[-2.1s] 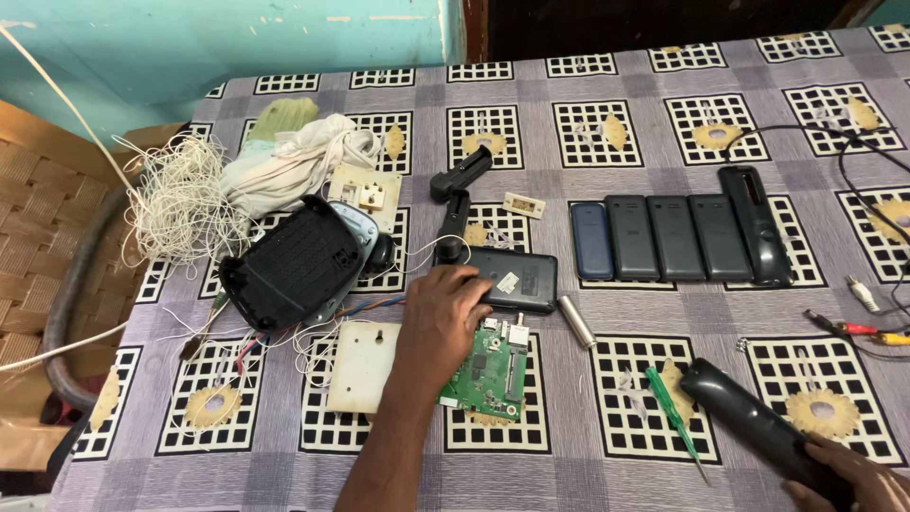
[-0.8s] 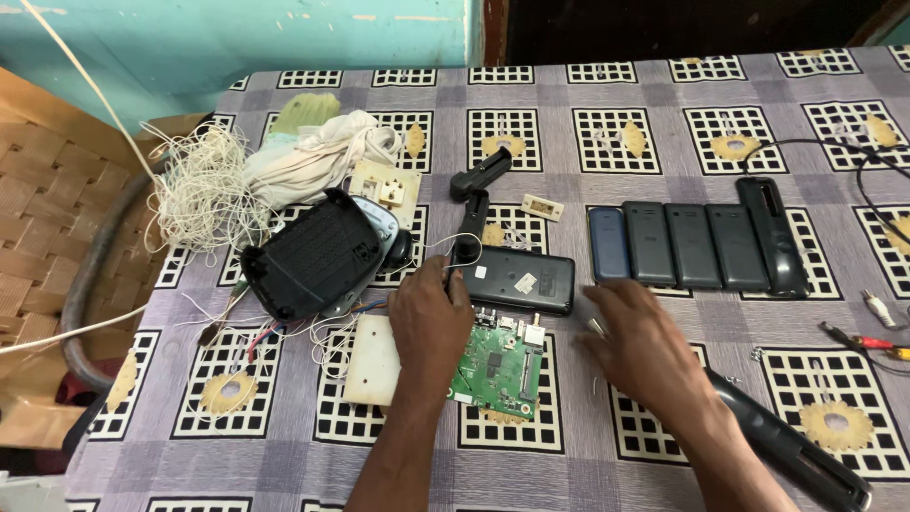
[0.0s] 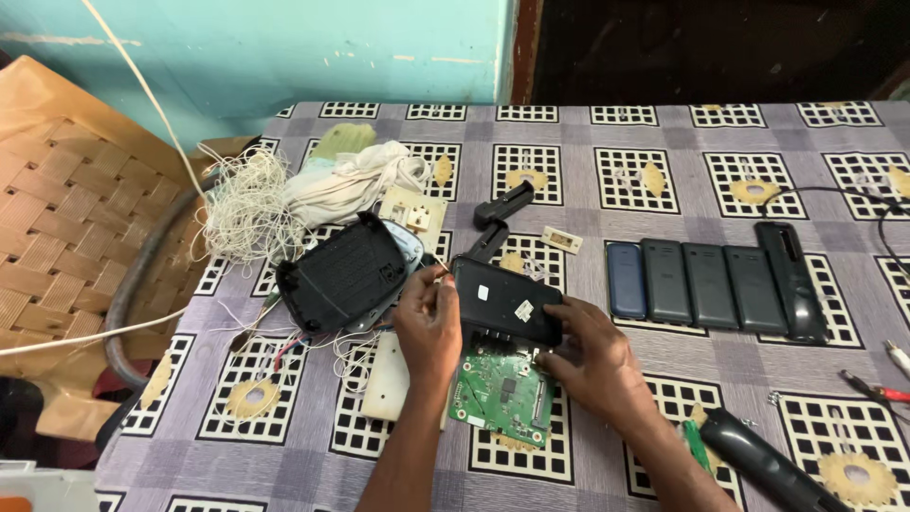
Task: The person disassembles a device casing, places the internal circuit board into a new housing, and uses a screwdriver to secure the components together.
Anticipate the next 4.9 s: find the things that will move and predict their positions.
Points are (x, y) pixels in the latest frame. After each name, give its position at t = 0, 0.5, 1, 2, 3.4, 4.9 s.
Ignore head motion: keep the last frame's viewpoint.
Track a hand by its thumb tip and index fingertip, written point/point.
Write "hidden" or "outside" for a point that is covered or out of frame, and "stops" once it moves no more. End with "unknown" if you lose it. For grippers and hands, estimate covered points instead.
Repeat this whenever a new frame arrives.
black power bank: (506, 302) (519, 295) (561, 303) (440, 326) (589, 273) (576, 294)
left hand: (448, 280)/(449, 273) (486, 308)/(485, 290) (489, 308)/(454, 257) (344, 286)/(404, 241) (505, 260)/(514, 243) (440, 264)/(445, 244)
right hand: (541, 357)/(545, 307) (552, 341)/(554, 330) (583, 344)/(557, 332) (511, 427)/(514, 368) (602, 329)/(601, 312) (593, 324)/(586, 315)

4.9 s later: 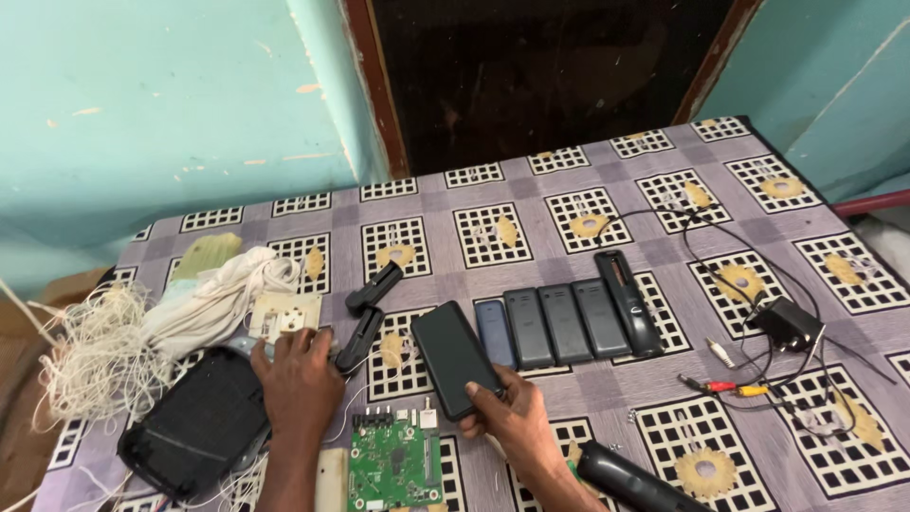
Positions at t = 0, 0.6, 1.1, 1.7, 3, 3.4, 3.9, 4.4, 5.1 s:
black power bank: (456, 358) (449, 353) (445, 341) (441, 339) (442, 336) (446, 333) (448, 331) stops
silver metal cylinder: (487, 445) (487, 445) (496, 450) (497, 454) (457, 500) stops
left hand: (322, 362)/(323, 340) (446, 424)/(438, 353) (442, 404)/(430, 351) (426, 394)/(414, 374) (413, 378)/(411, 352) (419, 340)/(412, 325) (418, 323)/(414, 310) stops
right hand: (472, 388)/(471, 376) (472, 391)/(465, 373) (478, 392)/(482, 381) (484, 398)/(483, 388) (459, 425)/(477, 367) stops

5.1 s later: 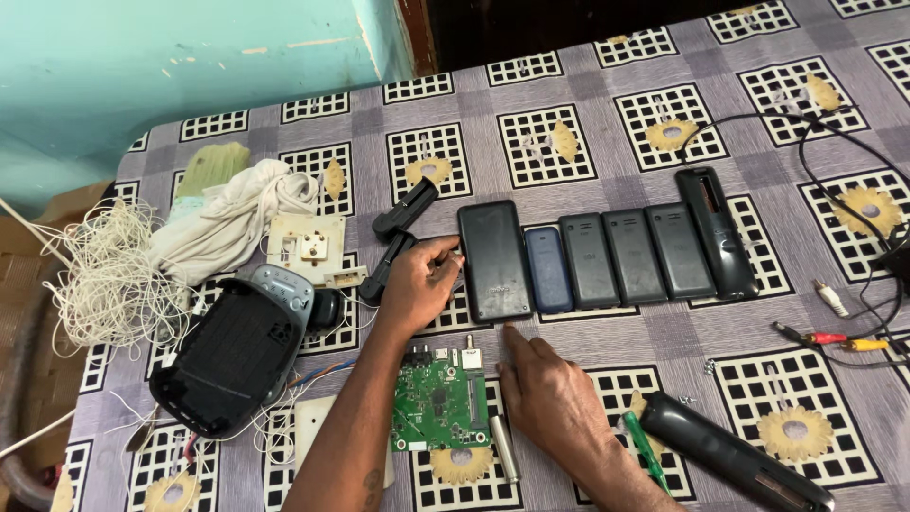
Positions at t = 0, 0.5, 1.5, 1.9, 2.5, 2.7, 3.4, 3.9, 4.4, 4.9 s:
black battery charger: (385, 266) (385, 266) (391, 256) (395, 262) (427, 235) (438, 247) (443, 270) (445, 262) (445, 258) (437, 253)
left hand: (461, 259)/(454, 238) (456, 262)/(453, 245) (398, 264)/(378, 258) (415, 299)/(377, 255) (456, 254)/(431, 244) (457, 262)/(424, 254) (445, 315)/(420, 279) (454, 307)/(437, 276) (451, 301)/(435, 273) (442, 286)/(422, 280)
right hand: (508, 366)/(511, 327) (505, 370)/(508, 329) (533, 339)/(534, 324) (534, 339)/(534, 327) (537, 337)/(535, 326) (540, 335)/(540, 323) (541, 336)/(538, 323) (513, 353)/(511, 342) (506, 358)/(505, 348) (505, 362)/(504, 351)

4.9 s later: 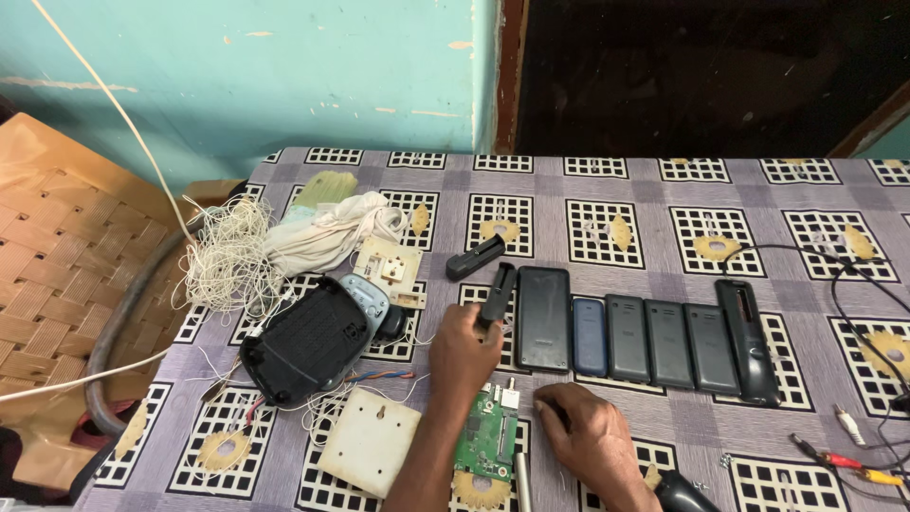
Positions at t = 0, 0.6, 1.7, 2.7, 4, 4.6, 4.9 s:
black battery charger: (498, 296) (454, 303) (504, 313) (487, 307) (508, 308) stops
black battery charger: (475, 257) (475, 257) (475, 257) (475, 257) (475, 257) (475, 260) (459, 268)
left hand: (498, 325)/(480, 315) (427, 300)/(428, 286) (507, 309)/(491, 281) (492, 315)/(471, 297) (504, 348)/(495, 304) (470, 282)/(453, 257) (437, 268)/(442, 250)

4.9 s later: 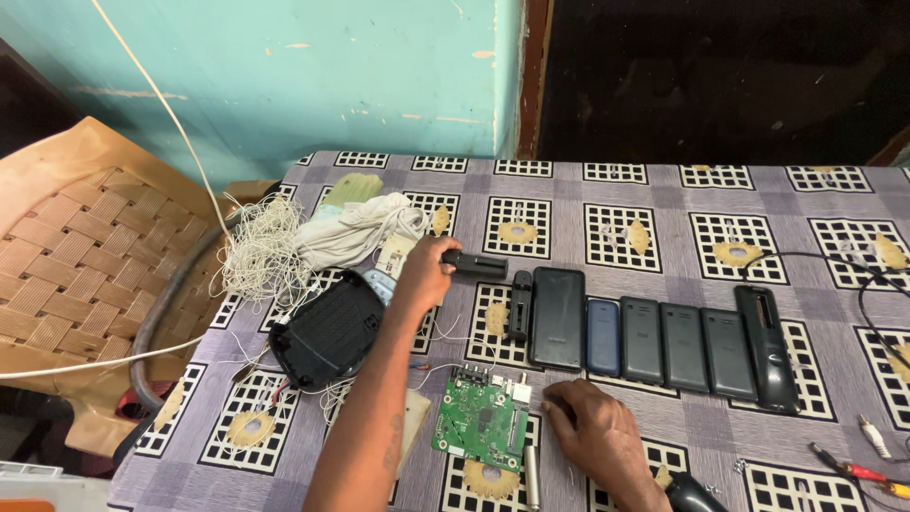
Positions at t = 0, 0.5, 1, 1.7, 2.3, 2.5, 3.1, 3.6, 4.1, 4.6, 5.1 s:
black battery charger: (475, 265) (483, 285) (491, 293) (498, 299) stops
cream square plastic box: (384, 422) (384, 422) (384, 422) (384, 422) (384, 422) (384, 422) (384, 422) (384, 422) (384, 422) (384, 422) (344, 417)
left hand: (454, 263)/(460, 246) (473, 277)/(489, 253) (497, 336)/(488, 247) (497, 341)/(497, 254) (497, 348)/(500, 254) (498, 347)/(500, 253) (498, 352)/(499, 254) (500, 352)/(500, 254) (497, 328)/(488, 242) (438, 399)/(435, 355) (354, 463)/(345, 422)

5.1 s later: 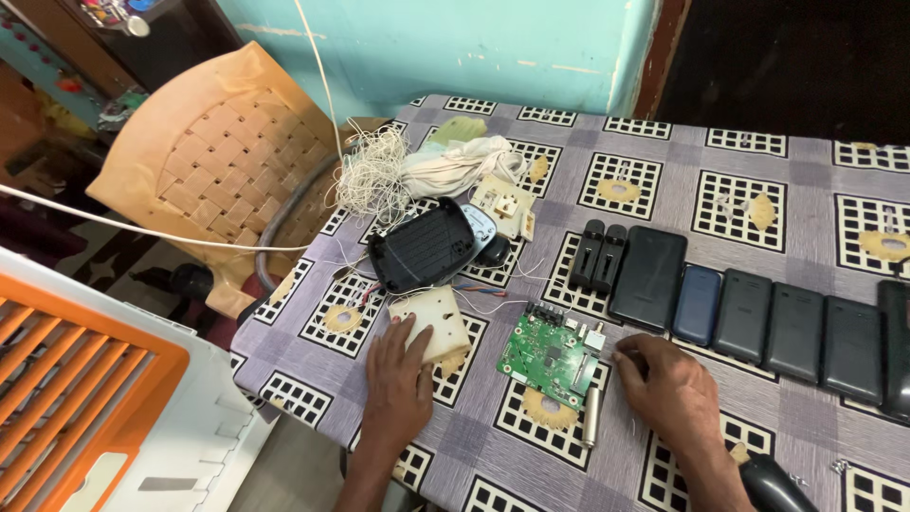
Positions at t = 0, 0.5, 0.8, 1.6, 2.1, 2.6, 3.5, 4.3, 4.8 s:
black and pale blue plastic casing shells: (425, 246) (425, 246) (425, 246) (425, 246) (411, 239) (415, 231) (624, 430) (624, 428) (627, 459)
left hand: (431, 367)/(429, 329) (424, 367)/(421, 345) (426, 361)/(419, 344) (434, 292)/(423, 274) (445, 259)/(433, 237) (440, 257)/(431, 232) (627, 483)/(638, 474) (624, 487)/(634, 476) outside
right hand: (619, 358)/(623, 350) (616, 356)/(621, 349) (618, 353)/(623, 348) (612, 351)/(616, 343) (615, 353)/(620, 348) (613, 347)/(617, 339) outside outside/(767, 509) outside

